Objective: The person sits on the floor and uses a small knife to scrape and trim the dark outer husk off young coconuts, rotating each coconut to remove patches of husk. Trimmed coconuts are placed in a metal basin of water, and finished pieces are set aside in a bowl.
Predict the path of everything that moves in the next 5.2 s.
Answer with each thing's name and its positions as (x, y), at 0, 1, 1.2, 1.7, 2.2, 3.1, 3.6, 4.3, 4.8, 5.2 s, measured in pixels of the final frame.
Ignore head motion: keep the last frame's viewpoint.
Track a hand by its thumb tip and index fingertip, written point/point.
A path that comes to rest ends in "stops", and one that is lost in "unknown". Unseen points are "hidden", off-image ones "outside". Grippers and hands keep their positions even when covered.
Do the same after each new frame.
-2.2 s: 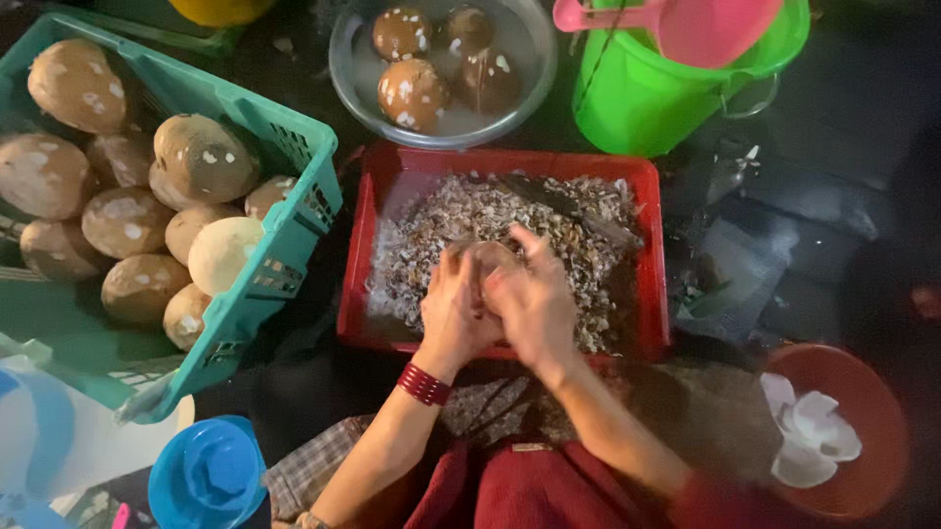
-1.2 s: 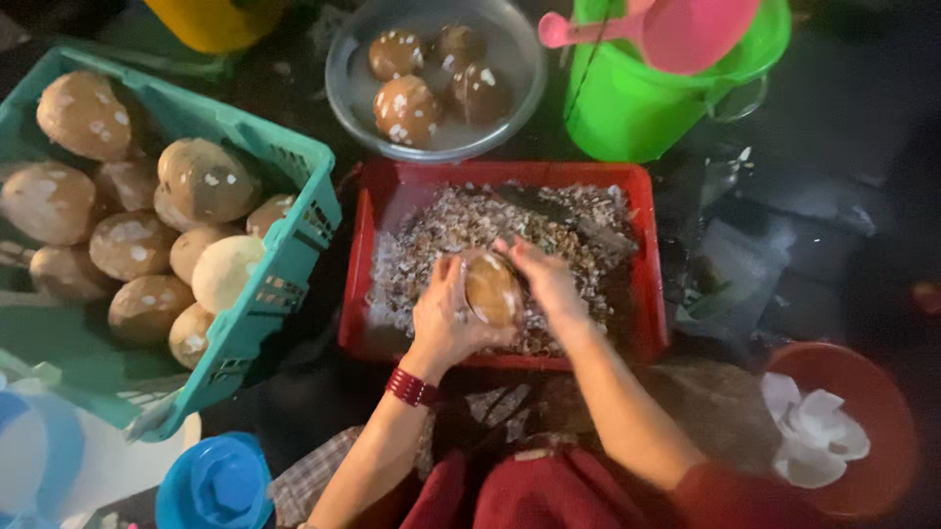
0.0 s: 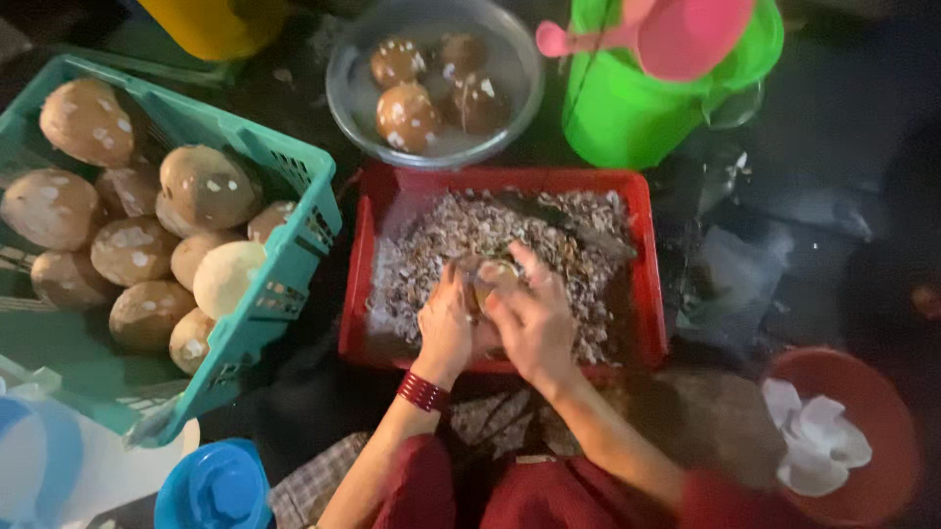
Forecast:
small coconut with brown skin: (490, 289) (490, 296) (497, 303) (492, 300) (484, 299) (501, 303) (496, 300) (504, 301) stops
small dark peeling knife: (470, 289) (468, 276) (515, 270) (531, 285) (466, 292) (520, 268) (469, 292) (516, 265) (512, 256) (508, 249)
left hand: (512, 328)/(471, 259) (506, 305)/(483, 256) (520, 340)/(492, 272) (518, 348)/(482, 265) (519, 333)/(481, 260) (519, 343)/(498, 271) (519, 335)/(503, 271) (516, 335)/(493, 267) (524, 343)/(488, 266) (518, 345)/(494, 268)
right hand: (509, 277)/(507, 266) (516, 280)/(513, 271) (516, 277)/(511, 279) (536, 266)/(518, 262) (505, 291)/(502, 279) (520, 272)/(510, 275) (511, 289)/(525, 259) (522, 279)/(516, 279) (517, 274)/(513, 270) (520, 267)/(519, 276)

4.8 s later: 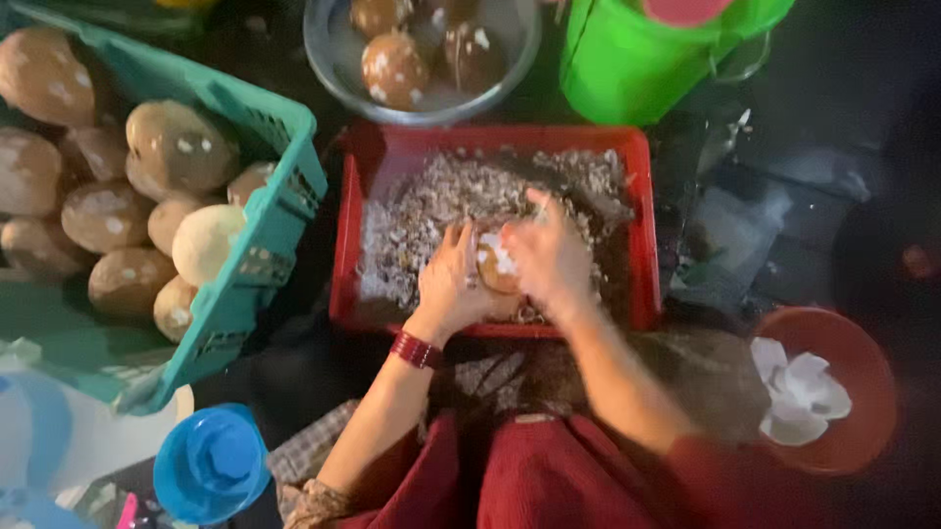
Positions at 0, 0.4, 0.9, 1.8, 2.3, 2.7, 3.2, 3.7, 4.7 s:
small dark peeling knife: (505, 214) (502, 207) (494, 227) (519, 236) (515, 219) (513, 224) (535, 251) (463, 268) hidden
left hand: (518, 303)/(481, 225) (511, 304)/(487, 226) (516, 296)/(479, 220) (520, 297)/(504, 232) (514, 283)/(484, 224) (516, 290)/(491, 224) (512, 294)/(493, 225) (501, 275)/(480, 218) (497, 298)/(471, 227)
right hand: (511, 233)/(507, 229) (514, 226)/(513, 235) (517, 246)/(516, 232) (522, 234)/(506, 235) (520, 228)/(509, 222) (519, 230)/(513, 226) (528, 237)/(512, 224) (497, 261)/(496, 237) (502, 241)/(504, 249)

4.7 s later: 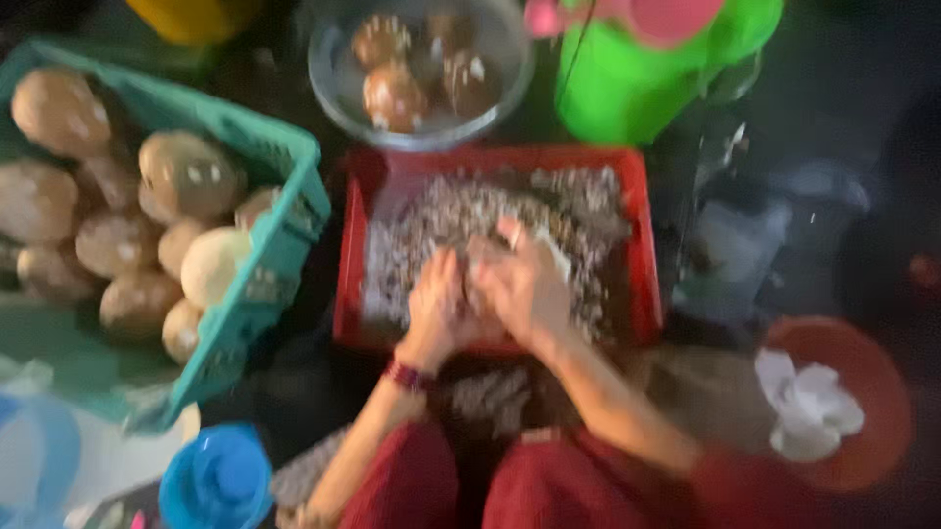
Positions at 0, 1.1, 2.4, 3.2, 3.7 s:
small coconut with brown skin: (482, 279) (477, 267) (491, 280) (493, 276) (504, 284)
small dark peeling knife: hidden (465, 270) (512, 242) (522, 257) (512, 241)
left hand: (498, 314)/(472, 244) (497, 288)/(468, 224) (505, 311)/(479, 249) (517, 298)/(470, 256) (520, 319)/(486, 254)
right hand: (502, 257)/(505, 265) (497, 265)/(499, 260) (523, 243)/(519, 233) (535, 239)/(513, 238) (517, 253)/(512, 260)

